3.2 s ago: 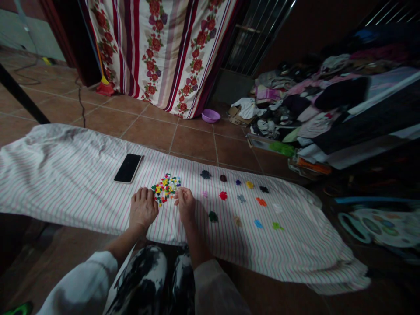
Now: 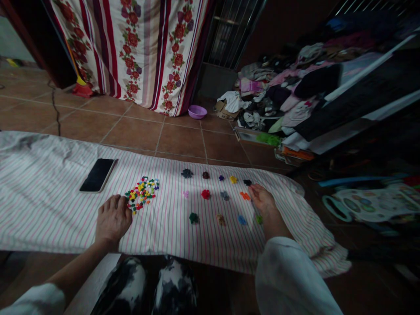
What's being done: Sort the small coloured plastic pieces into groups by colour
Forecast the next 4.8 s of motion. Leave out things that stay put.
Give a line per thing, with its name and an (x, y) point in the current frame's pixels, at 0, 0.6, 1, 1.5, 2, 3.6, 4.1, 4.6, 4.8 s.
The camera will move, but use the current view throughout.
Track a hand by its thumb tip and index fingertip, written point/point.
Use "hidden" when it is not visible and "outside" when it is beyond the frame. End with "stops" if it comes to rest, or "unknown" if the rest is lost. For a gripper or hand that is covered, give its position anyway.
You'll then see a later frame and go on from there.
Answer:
small white plastic piece: hidden hidden hidden (133, 199) (137, 196) (247, 188) (251, 187) stops
right hand: (252, 188)/(255, 185) (230, 176)/(233, 175) (152, 201)/(147, 200) (132, 200)/(135, 200) (135, 199)/(134, 199) (250, 188)/(251, 187) unknown

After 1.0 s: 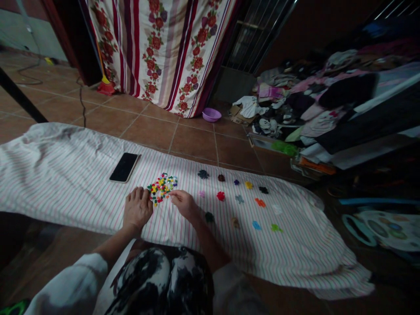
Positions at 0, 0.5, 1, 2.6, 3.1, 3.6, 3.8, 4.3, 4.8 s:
small white plastic piece: hidden (154, 193) (158, 191) (264, 196) (268, 195) (272, 195) (270, 194) hidden hidden
right hand: (173, 196)/(168, 195) (153, 194)/(155, 194) (157, 193)/(155, 193) (267, 195)/(269, 195) unknown

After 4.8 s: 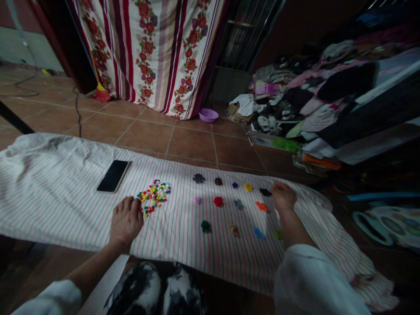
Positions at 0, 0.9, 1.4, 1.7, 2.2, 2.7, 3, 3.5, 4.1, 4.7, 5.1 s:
right hand: (274, 186)/(271, 183) (163, 203)/(158, 194) (164, 205)/(156, 198) (163, 205)/(154, 200) (158, 208)/(153, 204) (157, 208)/(151, 204) (163, 204)/(160, 196) (161, 204)/(156, 200) (156, 204)/(154, 196) stops

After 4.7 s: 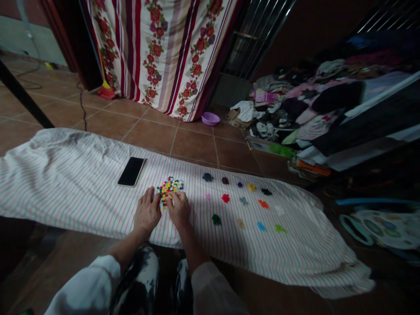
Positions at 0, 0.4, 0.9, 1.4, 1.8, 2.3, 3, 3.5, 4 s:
right hand: (169, 197)/(168, 192) (169, 197)/(168, 192) (171, 197)/(168, 194) (179, 195)/(176, 189) (182, 193)/(178, 188) (182, 188)/(179, 185) (179, 189)/(178, 187) (179, 190)/(179, 189) (185, 192)/(182, 189)

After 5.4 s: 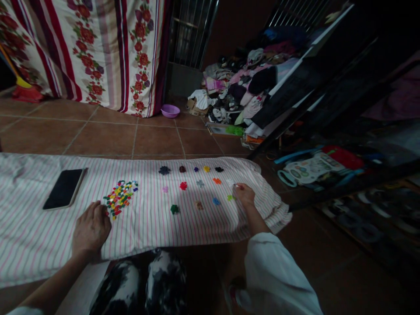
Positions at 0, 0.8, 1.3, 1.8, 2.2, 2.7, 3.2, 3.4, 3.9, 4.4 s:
small white plastic piece: (235, 186) (231, 184) (229, 182) (227, 180) (227, 180) (227, 180) hidden hidden hidden hidden
right hand: (238, 188)/(235, 186) (233, 187)/(233, 183) (235, 186)/(233, 182) (236, 180)/(234, 176) (192, 173)/(189, 169) (143, 189)/(137, 183) (137, 191)/(135, 187) (138, 192)/(134, 185) (136, 194)/(129, 190) (135, 193)/(129, 187)

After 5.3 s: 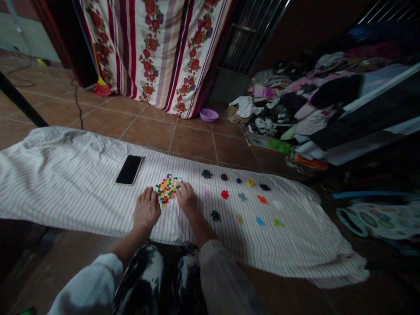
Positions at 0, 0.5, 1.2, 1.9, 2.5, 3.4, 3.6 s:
small white plastic piece: hidden (178, 187) (182, 186) (182, 185) (194, 191) (234, 218) (222, 219)
right hand: (179, 189)/(176, 187) (180, 189)/(177, 186) (183, 188)/(181, 185) (184, 186)/(181, 187) (195, 192)/(193, 189) (236, 223)/(232, 218) (224, 221)/(221, 217)

